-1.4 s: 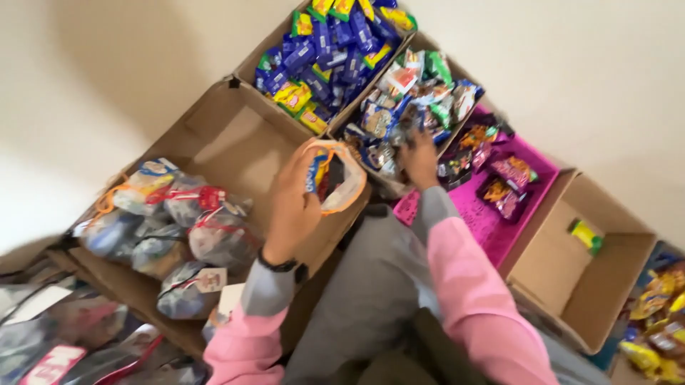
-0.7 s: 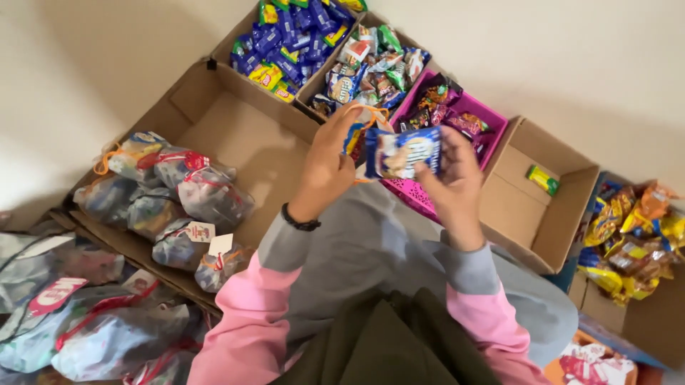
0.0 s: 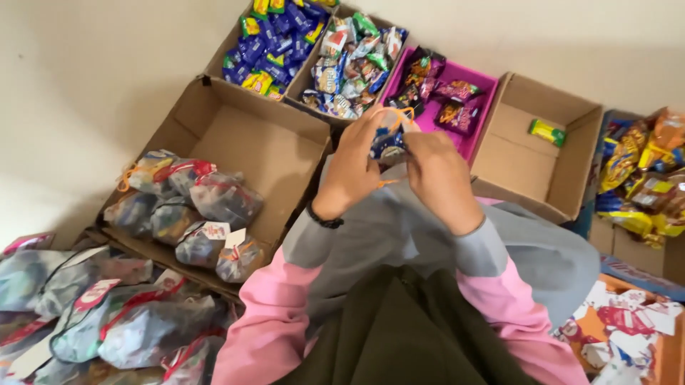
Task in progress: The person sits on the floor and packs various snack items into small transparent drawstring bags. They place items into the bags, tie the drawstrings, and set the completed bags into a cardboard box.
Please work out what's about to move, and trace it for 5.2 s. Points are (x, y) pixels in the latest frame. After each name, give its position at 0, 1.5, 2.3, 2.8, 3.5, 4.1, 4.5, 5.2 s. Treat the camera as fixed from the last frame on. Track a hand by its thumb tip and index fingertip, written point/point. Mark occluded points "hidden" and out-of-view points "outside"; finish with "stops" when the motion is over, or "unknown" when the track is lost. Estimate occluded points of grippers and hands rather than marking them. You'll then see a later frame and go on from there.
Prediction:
clear daisy-print bag with orange drawstring: (390, 144) (400, 168) (422, 101) (396, 102) (426, 119) (435, 178) (430, 201) (428, 227)
blue Pilus snack packet: (390, 145) (399, 164) (424, 93) (403, 95) (431, 109) (437, 168) (436, 193) hidden
dark blue Goriorio cookie packet: hidden hidden hidden hidden (283, 51) (375, 124) (414, 189) (415, 220)
left hand: (368, 160)/(388, 110) (375, 147)/(402, 144) (274, 85)/(273, 83) (315, 64)/(311, 67) (285, 59)/(284, 59) (343, 143)/(347, 130) (390, 178)/(407, 171) (411, 233)/(417, 216)
right hand: (408, 157)/(405, 142) (415, 145)/(407, 123) (445, 76)/(444, 76) (424, 78)/(422, 87) (460, 101)/(458, 107) (462, 153)/(459, 161) (457, 174)/(454, 172) (430, 193)/(425, 195)

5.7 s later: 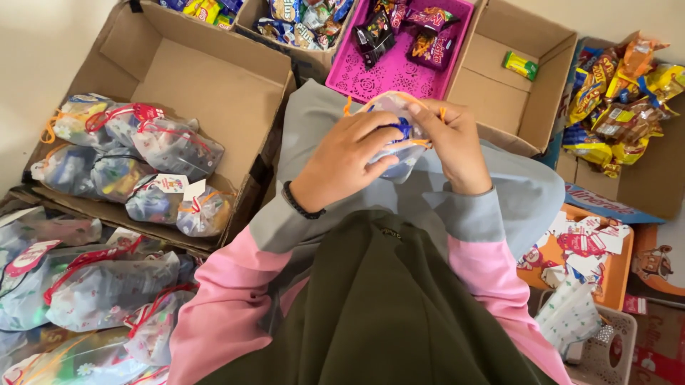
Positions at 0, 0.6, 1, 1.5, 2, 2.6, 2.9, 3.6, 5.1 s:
clear daisy-print bag with orange drawstring: (396, 139) (417, 134) (419, 129) (399, 125) (374, 118) (365, 98) (358, 110) (365, 111) (546, 178)
blue Pilus snack packet: hidden hidden hidden hidden hidden hidden hidden (363, 109) (550, 166)
dark blue Goriorio cookie packet: (398, 129) (405, 109) (410, 122) (394, 115) (373, 119) (356, 100) hidden hidden hidden
left hand: (397, 149)/(399, 136) (383, 104)/(380, 75) (391, 125)/(394, 117) (371, 122)/(382, 94) (339, 112)/(368, 97) (329, 106)/(367, 73) (330, 109)/(366, 82) (330, 109)/(371, 77) (551, 132)/(558, 140)
right hand: (412, 108)/(405, 112) (444, 91)/(436, 90) (444, 89)/(439, 92) (417, 97)/(413, 92) (383, 117)/(388, 110) (363, 123)/(352, 108) (336, 136)/(362, 130) (384, 115)/(378, 106) (574, 256)/(579, 250)

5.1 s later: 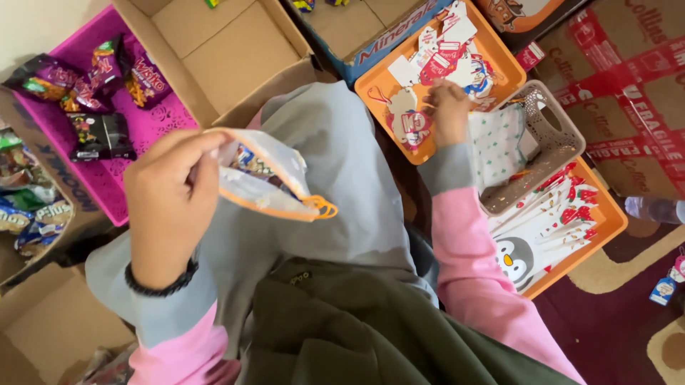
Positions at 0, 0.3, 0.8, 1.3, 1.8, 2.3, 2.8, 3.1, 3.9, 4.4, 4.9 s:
clear daisy-print bag with orange drawstring: (265, 174) (257, 165) (252, 167) (225, 183) (210, 239) (235, 224) (246, 223) (243, 229) (249, 211) (232, 276) (237, 296)
blue Pilus snack packet: (253, 163) hidden hidden hidden (202, 233) (229, 220) (236, 217) (233, 222) hidden hidden hidden
red and white gift tag: hidden hidden hidden (445, 82) (316, 187) (307, 190) hidden hidden (320, 167) (281, 250) (257, 307)
left hand: (202, 149)/(223, 139) (196, 144)/(210, 134) (196, 150)/(206, 141) (165, 184)/(175, 170) (151, 243)/(161, 220) (190, 234)/(196, 219) (194, 233)/(204, 219) (188, 234)/(198, 225) (97, 283)/(118, 273) (27, 306)/(64, 274) (191, 280)/(171, 256)
right hand: (438, 93)/(435, 85) (429, 96)/(423, 84) (425, 93)/(426, 85) (460, 73)/(459, 73) (333, 185)/(335, 192) (294, 192)/(300, 195) (317, 187)/(300, 182) (323, 180)/(301, 179) (397, 94)/(408, 114) (339, 115)/(339, 120) (218, 223)/(198, 203)

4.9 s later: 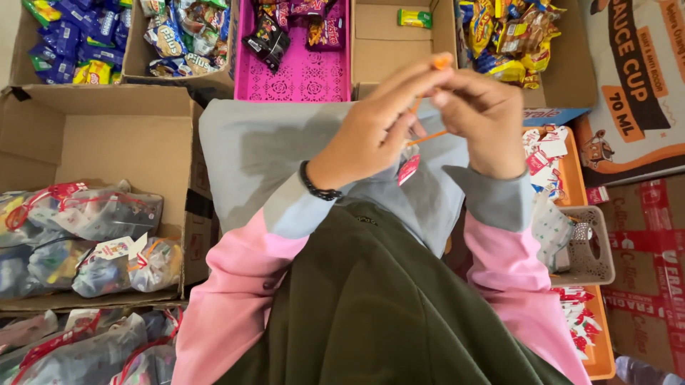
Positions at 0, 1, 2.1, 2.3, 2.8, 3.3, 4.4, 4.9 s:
clear daisy-print bag with orange drawstring: (405, 150) (358, 157) (301, 126) (145, 131) (165, 205) (142, 218) stops
green-patterned bag with dark drawstring: (550, 230) (550, 230) hidden hidden hidden hidden (536, 216) (521, 232)
left hand: (416, 105)/(446, 72) (373, 107)/(369, 84) (291, 120)/(302, 93) (149, 138)/(162, 136) (137, 207)/(126, 194) (164, 191)/(159, 187) (256, 123)/(248, 109) (251, 119)/(241, 107)
right hand: (434, 95)/(432, 76) (451, 104)/(438, 109) (464, 93)/(466, 86) (469, 99)/(472, 89) (466, 113)/(462, 103) (459, 120)/(453, 110) (561, 206)/(562, 199) (550, 252)/(551, 258)

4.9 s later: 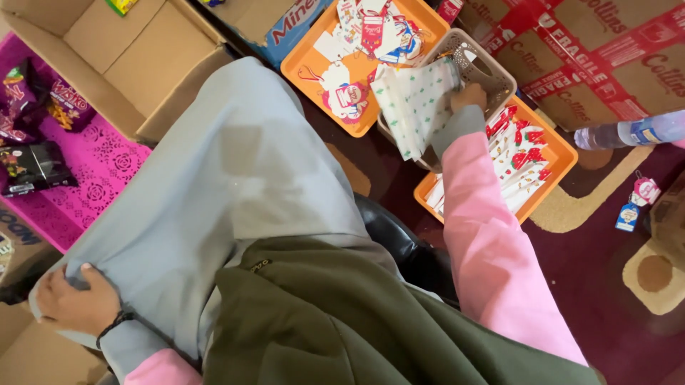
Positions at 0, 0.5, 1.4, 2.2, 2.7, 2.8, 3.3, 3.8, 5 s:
green-patterned bag with dark drawstring: (417, 102) (417, 103) (311, 78) (55, 181) (73, 176) (56, 175) outside outside outside
purple Twistko snack packet: hidden hidden hidden hidden hidden hidden outside (30, 99) outside
left hand: (85, 267)/(62, 268) (86, 268)/(63, 268) (153, 219)/(146, 196) (114, 221)/(94, 203) (108, 210)/(75, 183) (67, 211)/(42, 187) outside (11, 214)/outside (10, 193)/outside
right hand: (453, 97)/(459, 100) (455, 94)/(453, 91) (309, 87)/(301, 77) (137, 186)/(132, 181) (142, 146)/(129, 150) (133, 137)/(100, 140) (36, 119)/(52, 123) (41, 91)/(80, 99) (24, 177)/(6, 153)

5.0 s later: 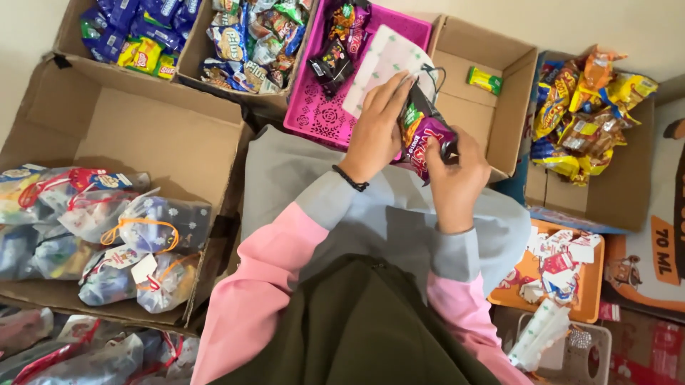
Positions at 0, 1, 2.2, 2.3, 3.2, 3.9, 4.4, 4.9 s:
green-patterned bag with dark drawstring: (390, 73) (418, 115) (411, 139) (409, 146) (390, 138) (376, 112) (381, 125) (400, 126)
purple Twistko snack packet: (426, 134) (420, 114) (406, 140) (404, 149) (394, 146) (372, 110) (384, 125) (396, 127)
left hand: (394, 117)/(412, 79) (429, 176)/(461, 163) (390, 131)/(406, 137) (391, 135)/(404, 141) (384, 145)/(390, 139) (360, 112)/(362, 115) (371, 117)/(379, 108) (378, 108)/(391, 103)
right hand: (433, 138)/(454, 127) (434, 143)/(443, 138) (422, 145)/(454, 110) (416, 142)/(440, 105) (407, 135)/(401, 125) (397, 99)/(395, 93) (394, 118)/(390, 107) (507, 119)/(505, 113)

